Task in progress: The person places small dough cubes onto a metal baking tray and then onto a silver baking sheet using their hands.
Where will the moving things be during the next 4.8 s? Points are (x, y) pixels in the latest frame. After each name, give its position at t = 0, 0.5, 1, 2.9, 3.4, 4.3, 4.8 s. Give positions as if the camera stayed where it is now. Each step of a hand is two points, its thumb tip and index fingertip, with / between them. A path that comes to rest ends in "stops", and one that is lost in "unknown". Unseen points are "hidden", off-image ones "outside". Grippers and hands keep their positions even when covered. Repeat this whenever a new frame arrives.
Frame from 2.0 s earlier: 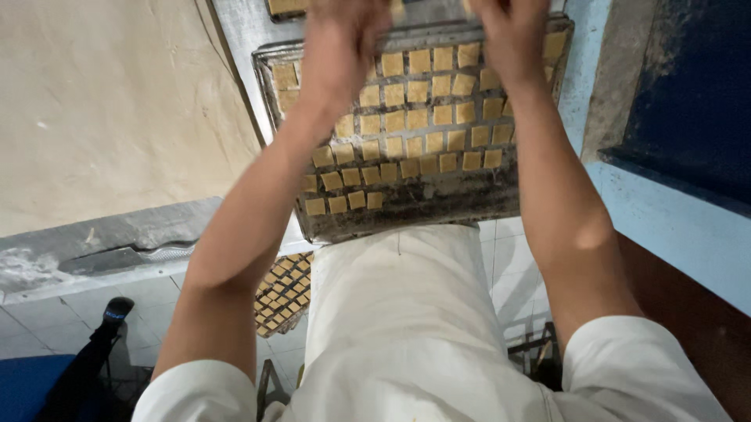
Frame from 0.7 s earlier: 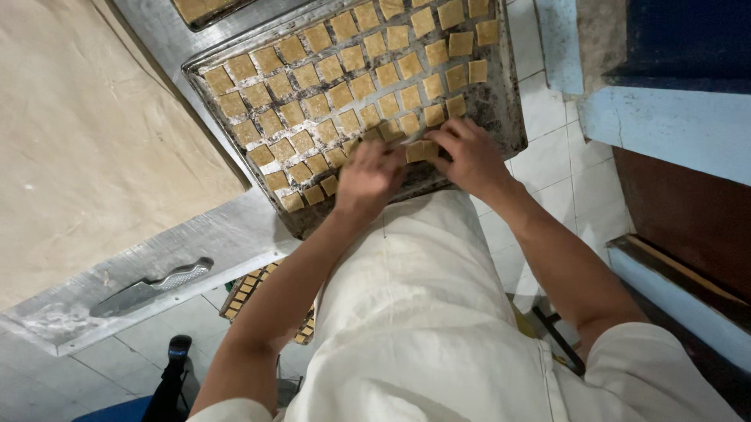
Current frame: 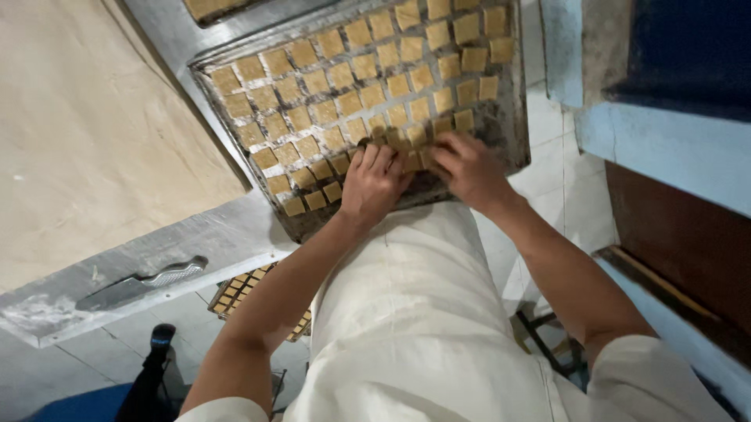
strip of dough squares: (393, 164) (369, 175) (369, 175) (369, 175) (369, 175) hidden hidden
strip of dough squares: (425, 158) (401, 158) stops
strip of dough squares: hidden hidden hidden hidden hidden (285, 209) (306, 225)
strip of dough squares: hidden hidden hidden hidden hidden (299, 204) (306, 220)
left hand: (407, 170)/(402, 154) outside (421, 31)/(420, 37) (171, 10)/outside (171, 14)/(166, 4) (267, 232)/(268, 221) (285, 256)/(276, 239)

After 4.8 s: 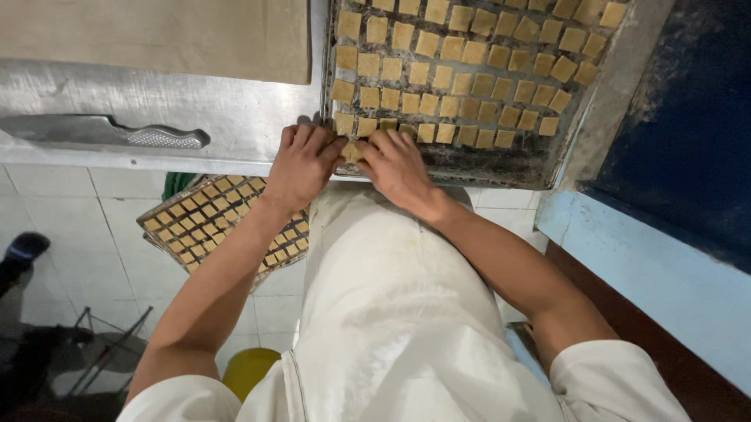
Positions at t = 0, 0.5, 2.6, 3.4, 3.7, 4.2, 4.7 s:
strip of dough squares: (349, 152) (359, 145) (340, 167) stops
strip of dough squares: (388, 139) (380, 147) (383, 172) stops
strip of dough squares: hidden hidden (527, 15) (420, 175) (423, 175) (457, 176) (452, 189)
left hand: (341, 161)/(343, 139) (366, 164)/(368, 140) outside (440, 188)/(441, 166) (439, 188)/(439, 170) (481, 188)/(486, 166) (478, 196)/(480, 181)
right hand: (361, 163)/(362, 147) (394, 166)/(396, 150) outside (456, 190)/(461, 173) (458, 192)/(462, 174) (497, 191)/(503, 179) (496, 199)/(504, 195)

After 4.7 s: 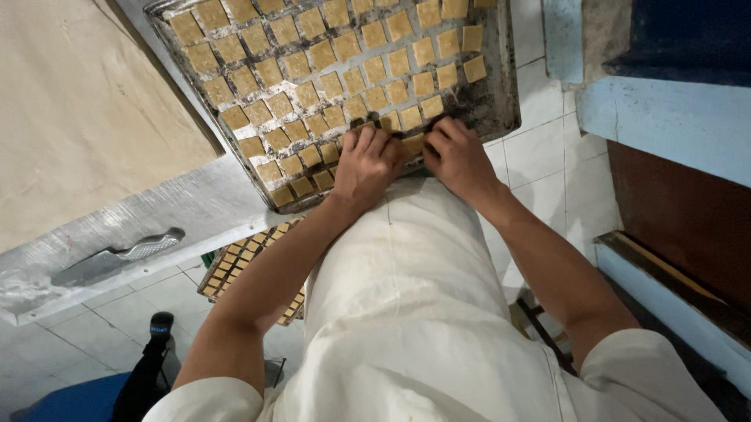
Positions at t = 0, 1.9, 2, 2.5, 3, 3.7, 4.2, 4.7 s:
strip of dough squares: (413, 145) (404, 128) stops
left hand: (402, 160)/(395, 145) outside outside (447, 114)/(453, 105) (438, 127)/(446, 108) outside unknown
right hand: (425, 151)/(430, 144) (447, 37)/(456, 45) (450, 64)/(458, 71) (467, 118)/(472, 92) (477, 112)/(482, 100) outside outside outside

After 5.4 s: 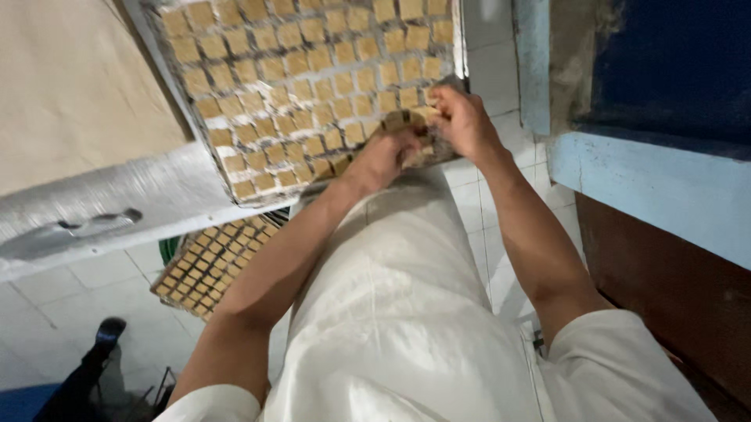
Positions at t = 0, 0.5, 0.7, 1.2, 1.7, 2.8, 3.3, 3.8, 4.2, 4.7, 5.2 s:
metal baking tray of dough squares: (317, 88) (317, 88) (317, 88) (317, 88) (274, 105) (302, 92) (203, 327) (221, 316) (226, 301) stops
worn silver baking sheet: hidden hidden hidden hidden hidden hidden (119, 296) (119, 296) (119, 296) (119, 296) (193, 237)
single dough square: hidden hidden hidden (311, 147) (161, 178) hidden outside outside (182, 397) (187, 342) (192, 274)
strip of dough squares: (417, 152) (407, 151) (406, 156) (378, 150) hidden hidden hidden hidden hidden hidden hidden
strip of dough squares: (425, 114) (419, 123) (400, 123) (400, 123) hidden hidden hidden hidden hidden hidden hidden
left hand: (409, 151)/(414, 145) (400, 148)/(400, 142) (403, 155)/(403, 148) (311, 152)/(313, 137) (152, 179)/(145, 172) (148, 248)/(134, 246) outside outside outside/(157, 421) (206, 257)/(210, 254) (166, 275)/(159, 264)
right hand: (429, 117)/(432, 99) (425, 126)/(421, 114) (416, 151)/(414, 136) (406, 141)/(403, 136) (406, 121)/(408, 115) (410, 122)/(399, 137) (240, 294)/(249, 294) (232, 291)/(238, 290) (250, 295)/(248, 290) (322, 258)/(323, 248) (349, 190)/(364, 169)

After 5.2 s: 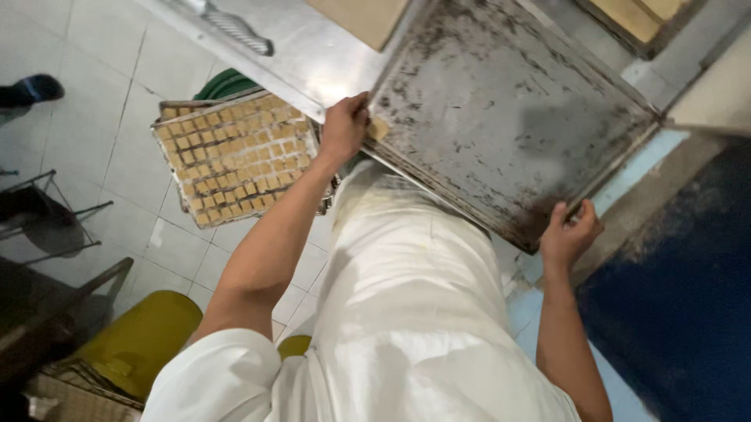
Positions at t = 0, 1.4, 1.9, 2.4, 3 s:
worn silver baking sheet: (505, 117) (594, 87) stops
single dough square: (377, 128) (467, 101) (467, 101) (467, 101) hidden
strip of dough squares: hidden hidden hidden outside (523, 116)
strip of dough squares: hidden hidden hidden outside (551, 132)
left hand: (367, 106)/(368, 92) outside unknown

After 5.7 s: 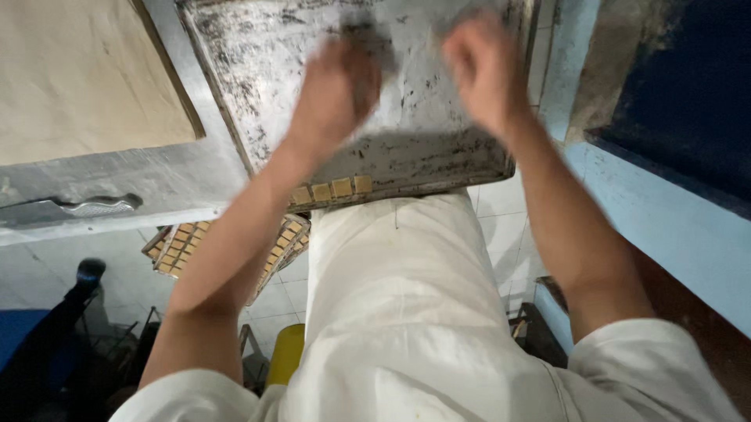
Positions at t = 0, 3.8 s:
left hand: (367, 88)/(367, 91) outside

